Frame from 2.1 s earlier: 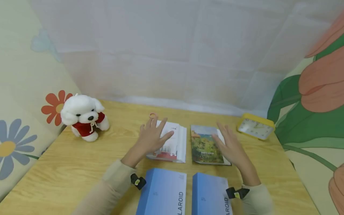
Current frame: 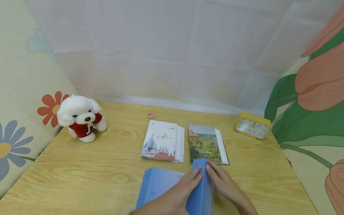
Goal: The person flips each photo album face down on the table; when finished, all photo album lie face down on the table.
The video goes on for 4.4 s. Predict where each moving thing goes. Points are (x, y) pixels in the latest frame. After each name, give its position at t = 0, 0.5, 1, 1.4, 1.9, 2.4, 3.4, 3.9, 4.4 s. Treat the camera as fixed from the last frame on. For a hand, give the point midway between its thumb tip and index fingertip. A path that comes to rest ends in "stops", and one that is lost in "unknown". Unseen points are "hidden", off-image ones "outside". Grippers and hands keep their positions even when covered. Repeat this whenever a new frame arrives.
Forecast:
blue Polaroid photo album: (202, 191) (206, 191) (206, 190) (210, 190) (215, 192) stops
left hand: (192, 192) (199, 199) (193, 188) (195, 190) (200, 199) (201, 200) (139, 197) unknown
right hand: (193, 159) (195, 160) (192, 160) (199, 160) (209, 167) (209, 168) (162, 171) (155, 169) (152, 154)

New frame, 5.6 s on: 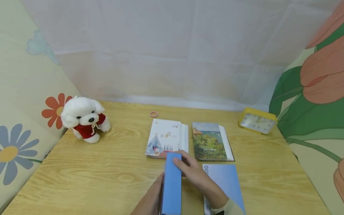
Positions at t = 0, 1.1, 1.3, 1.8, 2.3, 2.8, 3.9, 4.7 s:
green landscape photo album: (212, 142) (212, 142) (212, 142) (212, 142) (211, 141) (205, 137) (208, 133) (213, 139)
right hand: (161, 154) (176, 150) (192, 128) (202, 125) (200, 126) (193, 117) (197, 111) (206, 121)

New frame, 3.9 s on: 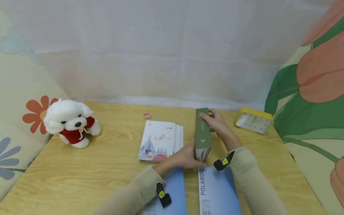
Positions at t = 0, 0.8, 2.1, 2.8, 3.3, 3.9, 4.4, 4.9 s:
green landscape photo album: (203, 135) (208, 141) (207, 145) stops
left hand: (192, 144) (186, 148) (135, 144) (137, 149) (140, 144) (149, 141) (148, 140) (153, 148)
right hand: (191, 112) (201, 122) (163, 120) (158, 126) (153, 121) (150, 112) stops

